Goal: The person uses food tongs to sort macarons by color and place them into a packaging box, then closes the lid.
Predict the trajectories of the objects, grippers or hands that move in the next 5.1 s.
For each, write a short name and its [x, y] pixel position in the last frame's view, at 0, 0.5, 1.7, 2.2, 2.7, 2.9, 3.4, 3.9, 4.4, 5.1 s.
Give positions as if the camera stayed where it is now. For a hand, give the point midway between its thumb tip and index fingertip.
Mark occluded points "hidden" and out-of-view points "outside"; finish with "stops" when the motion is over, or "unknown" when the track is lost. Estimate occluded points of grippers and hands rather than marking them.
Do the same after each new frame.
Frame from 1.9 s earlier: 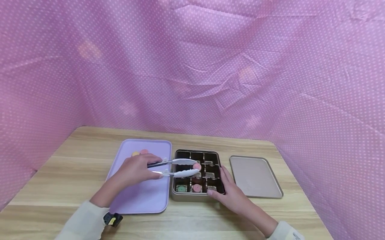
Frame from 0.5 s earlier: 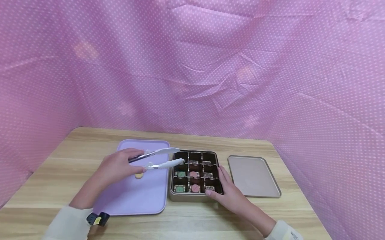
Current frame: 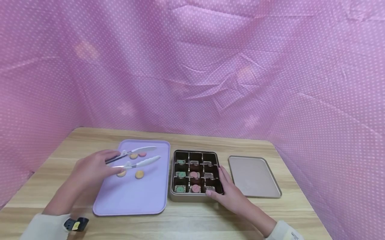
white-tipped food tongs: [132, 158] [124, 157] [124, 158] [126, 157] [134, 155] [139, 155] [151, 154] [167, 155] [178, 156] [175, 155]
pink macaron: [143, 154] [143, 154] [143, 154] [146, 151] [155, 151] [160, 152] [173, 151] [188, 152] [196, 156] [196, 163]
left hand: [122, 160] [113, 157] [113, 159] [115, 157] [123, 157] [127, 156] [140, 155] [156, 154] [167, 154] [164, 153]

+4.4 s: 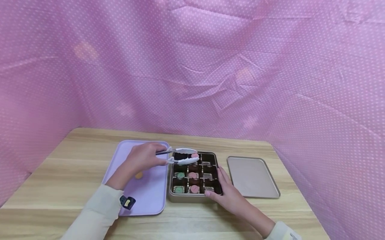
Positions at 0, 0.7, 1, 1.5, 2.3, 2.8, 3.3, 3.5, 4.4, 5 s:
white-tipped food tongs: [176, 156] [174, 155] [170, 154] [154, 153] [125, 169] [116, 180] [110, 185] [110, 185] [112, 185] [127, 180]
yellow macaron: [138, 175] [138, 175] [138, 175] [138, 175] [138, 175] [138, 175] [138, 175] [138, 175] [141, 175] [158, 172]
left hand: [165, 154] [163, 153] [158, 153] [142, 154] [114, 170] [104, 181] [98, 186] [98, 186] [100, 186] [116, 183]

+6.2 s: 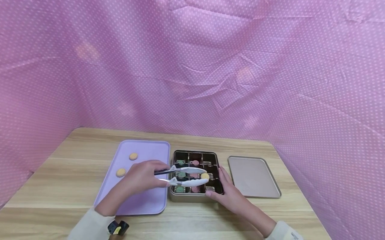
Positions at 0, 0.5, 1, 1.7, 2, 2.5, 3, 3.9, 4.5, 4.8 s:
white-tipped food tongs: [180, 176] [189, 180] [189, 180] [180, 174] [170, 172] [139, 163] [122, 164] [112, 162] stops
yellow macaron: [205, 177] [213, 181] [212, 185] [212, 190] stops
left hand: [167, 175] [176, 177] [177, 177] [167, 173] [156, 171] [128, 163] [111, 163] [101, 163] stops

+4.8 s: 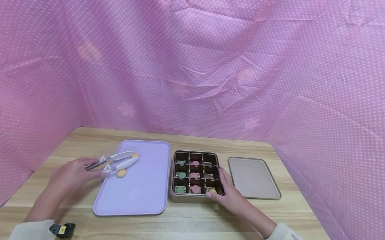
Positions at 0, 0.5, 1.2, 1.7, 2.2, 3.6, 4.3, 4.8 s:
white-tipped food tongs: [112, 164] [120, 163] [143, 160] [164, 162] [180, 166] [185, 166] [161, 163] [137, 168]
yellow macaron: [135, 155] [145, 154] [168, 155] [188, 159] [202, 166] [209, 176] stops
left hand: [100, 165] [110, 163] [133, 161] [153, 162] [168, 165] [173, 164] [149, 163] [127, 168]

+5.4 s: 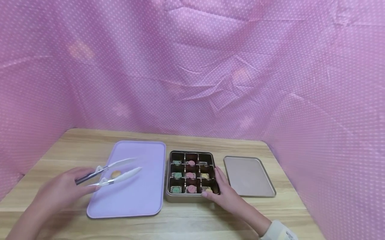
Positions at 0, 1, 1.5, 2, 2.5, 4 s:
white-tipped food tongs: [109, 175] [88, 177] [86, 193] [86, 194] [98, 176] [161, 158]
yellow macaron: [116, 175] [116, 175] [117, 181] [118, 182] [126, 165] [183, 156]
left hand: [96, 175] [75, 178] [72, 195] [73, 196] [87, 177] [149, 159]

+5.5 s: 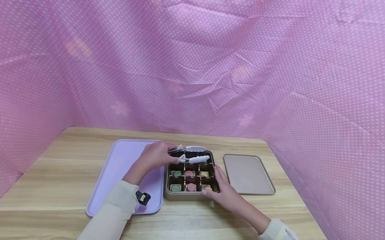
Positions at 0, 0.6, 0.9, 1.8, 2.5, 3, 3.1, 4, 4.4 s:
white-tipped food tongs: [187, 154] [182, 153] [179, 151] [154, 151] [104, 158] [72, 165] [70, 168] [70, 171] [71, 172]
left hand: [176, 153] [172, 151] [168, 151] [143, 153] [93, 160] [62, 170] [60, 173] [61, 179] [69, 175]

